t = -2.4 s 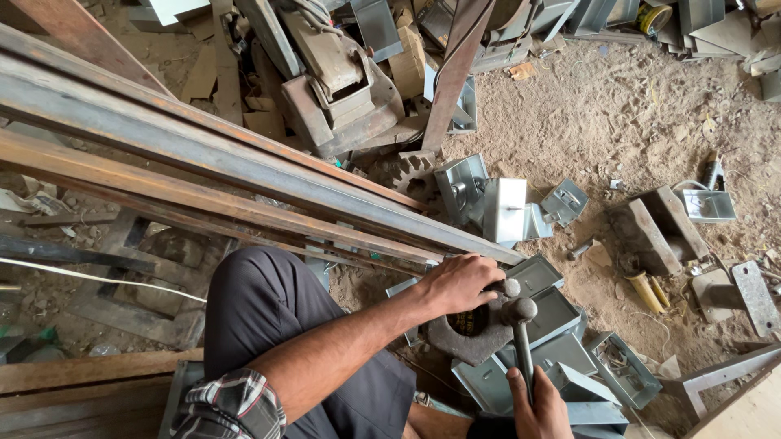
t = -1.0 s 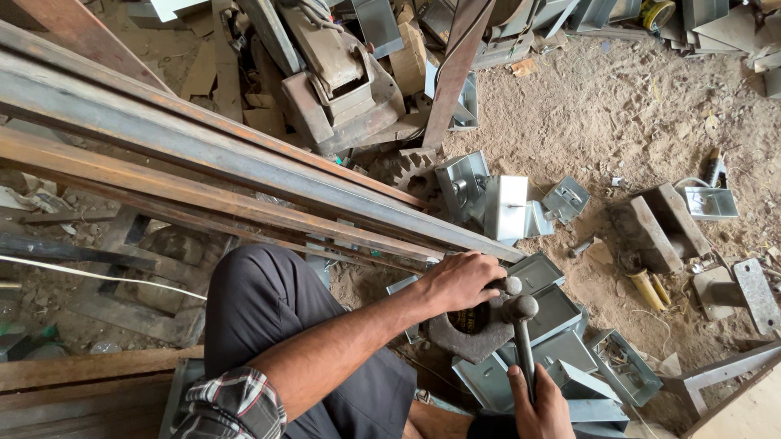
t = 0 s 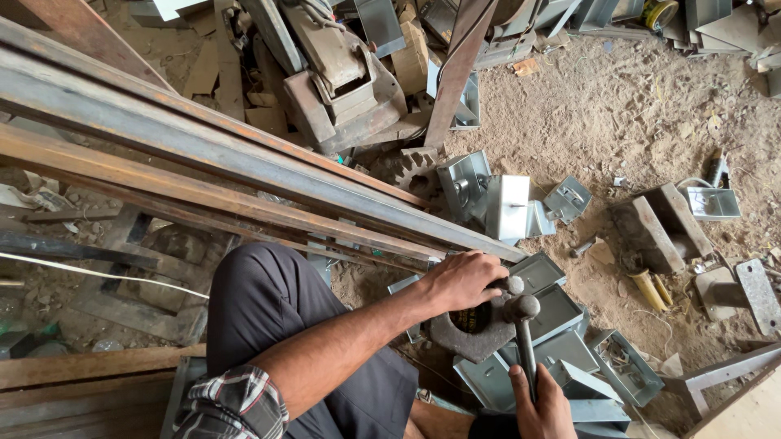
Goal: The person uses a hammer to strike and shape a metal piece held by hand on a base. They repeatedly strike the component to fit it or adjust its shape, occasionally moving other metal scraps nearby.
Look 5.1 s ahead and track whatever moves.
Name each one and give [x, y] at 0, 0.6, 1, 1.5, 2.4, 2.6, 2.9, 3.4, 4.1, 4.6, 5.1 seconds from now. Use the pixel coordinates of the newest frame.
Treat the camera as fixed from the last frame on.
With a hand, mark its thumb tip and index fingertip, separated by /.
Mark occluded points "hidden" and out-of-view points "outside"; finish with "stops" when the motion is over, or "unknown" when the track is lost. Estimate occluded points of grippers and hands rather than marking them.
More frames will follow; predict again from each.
left hand: [499, 296]/[501, 276] [500, 298]/[502, 275] [499, 297]/[502, 276] [499, 297]/[501, 276] [487, 288]/[502, 275] [484, 272]/[498, 272] [485, 273]/[498, 272] [484, 272]/[498, 272] [493, 291]/[501, 273] stops

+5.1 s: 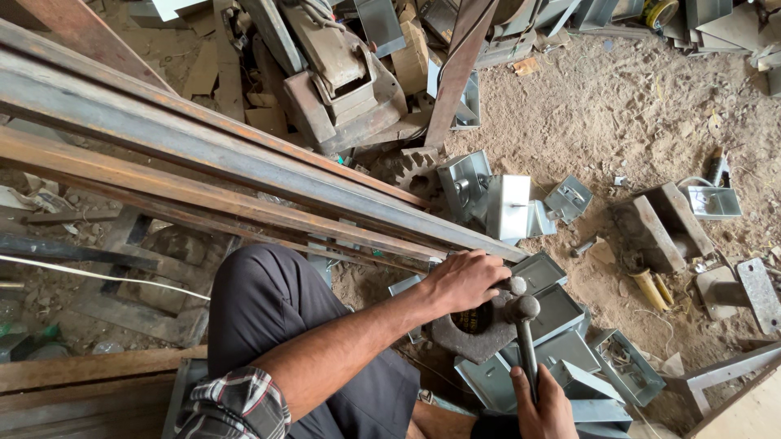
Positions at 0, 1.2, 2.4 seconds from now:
ball-peen hammer: [524, 332] [522, 332] [572, 327]
left hand: [494, 292]/[500, 275] [494, 294]/[500, 277] [507, 302]/[509, 284]
right hand: [515, 369]/[523, 380] [513, 369]/[523, 380] [534, 365]/[537, 366]

